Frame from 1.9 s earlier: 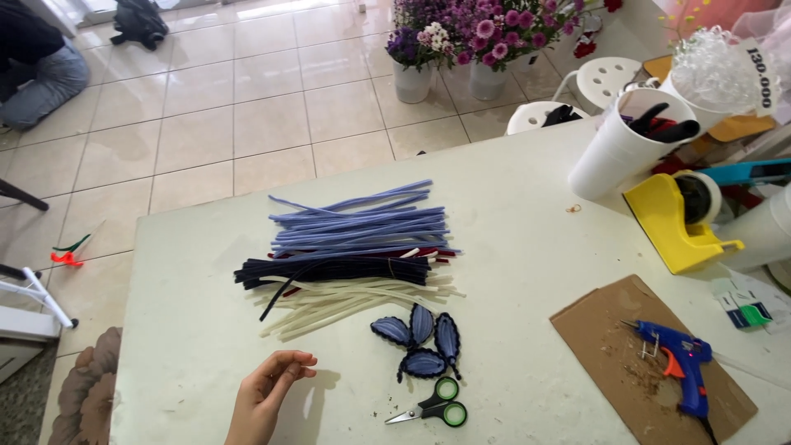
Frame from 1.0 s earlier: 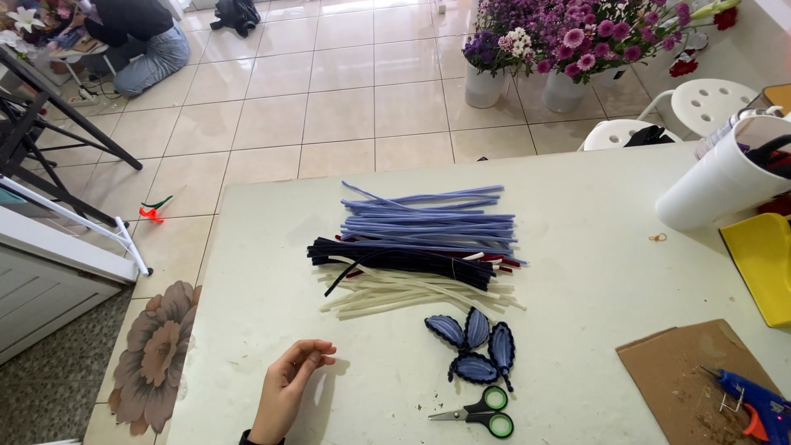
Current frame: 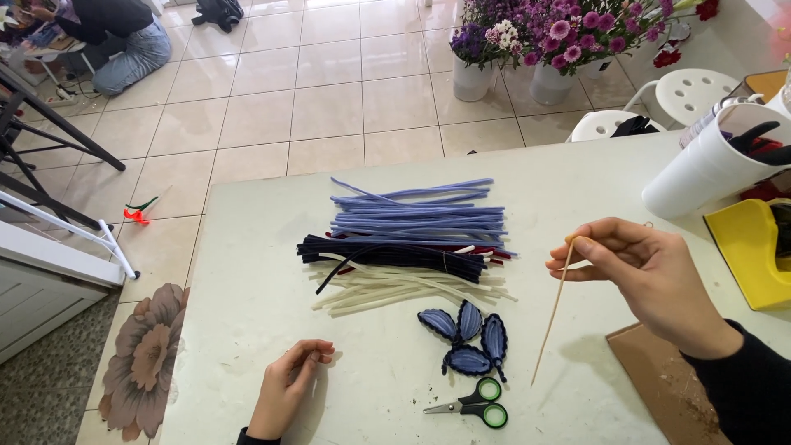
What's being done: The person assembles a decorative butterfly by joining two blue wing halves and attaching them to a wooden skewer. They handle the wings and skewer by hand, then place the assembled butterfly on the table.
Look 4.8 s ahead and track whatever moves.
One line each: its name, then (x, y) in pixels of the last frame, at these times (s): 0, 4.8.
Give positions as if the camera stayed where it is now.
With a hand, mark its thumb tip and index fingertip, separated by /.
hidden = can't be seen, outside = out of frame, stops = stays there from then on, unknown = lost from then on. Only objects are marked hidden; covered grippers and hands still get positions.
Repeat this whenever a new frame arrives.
thin wooden skewer: (552, 310) (670, 259)
right hand: (583, 242)/(568, 247) (757, 183)/(751, 167)

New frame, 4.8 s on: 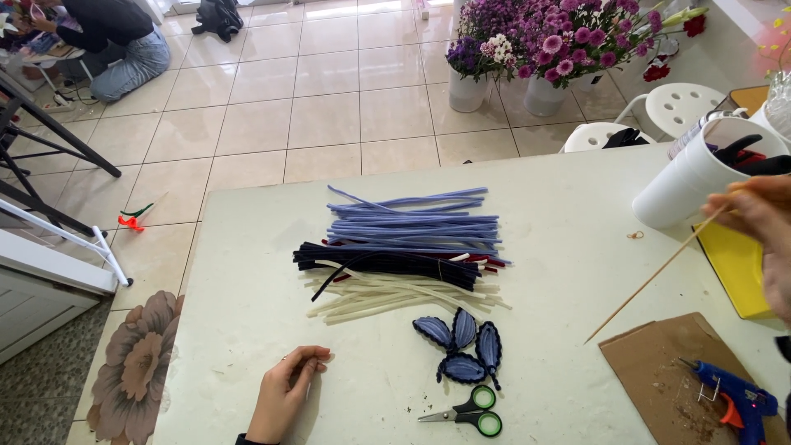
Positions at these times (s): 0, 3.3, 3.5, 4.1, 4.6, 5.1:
thin wooden skewer: (659, 268) hidden (672, 261) (551, 325) (541, 333) (541, 333)
thin wooden skewer: hidden hidden (676, 263) (555, 332) (549, 342) (551, 340)

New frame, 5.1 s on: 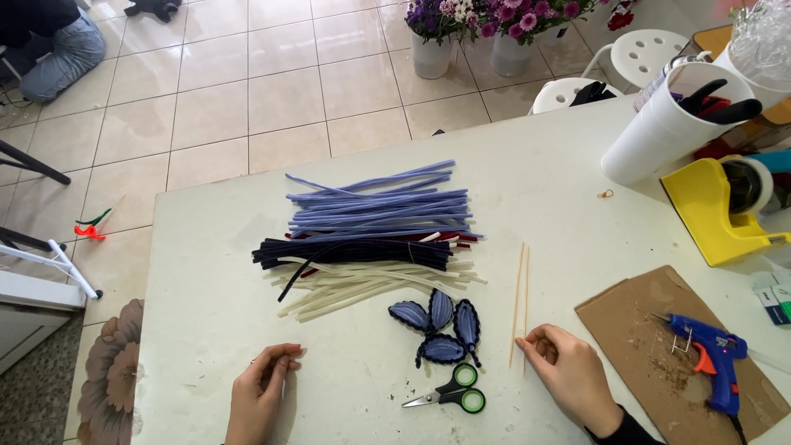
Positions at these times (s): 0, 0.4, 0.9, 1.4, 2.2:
thin wooden skewer: (517, 304) (517, 304) (517, 304) (509, 302) (535, 318)
right hand: (519, 343)/(528, 352) (526, 339)/(533, 348) (535, 330)/(532, 335) (513, 322)/(520, 339) (534, 350)/(540, 354)

